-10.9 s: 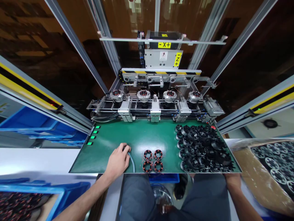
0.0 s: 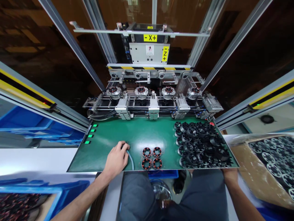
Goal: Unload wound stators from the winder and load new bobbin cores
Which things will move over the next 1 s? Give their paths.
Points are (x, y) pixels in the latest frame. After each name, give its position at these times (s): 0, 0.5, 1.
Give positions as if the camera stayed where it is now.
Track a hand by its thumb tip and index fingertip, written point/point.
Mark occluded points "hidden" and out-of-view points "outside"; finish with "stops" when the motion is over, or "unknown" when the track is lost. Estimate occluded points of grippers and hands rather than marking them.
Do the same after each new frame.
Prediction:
left hand: (125, 151)/(128, 149) (117, 153)/(117, 154) (120, 151)/(119, 154)

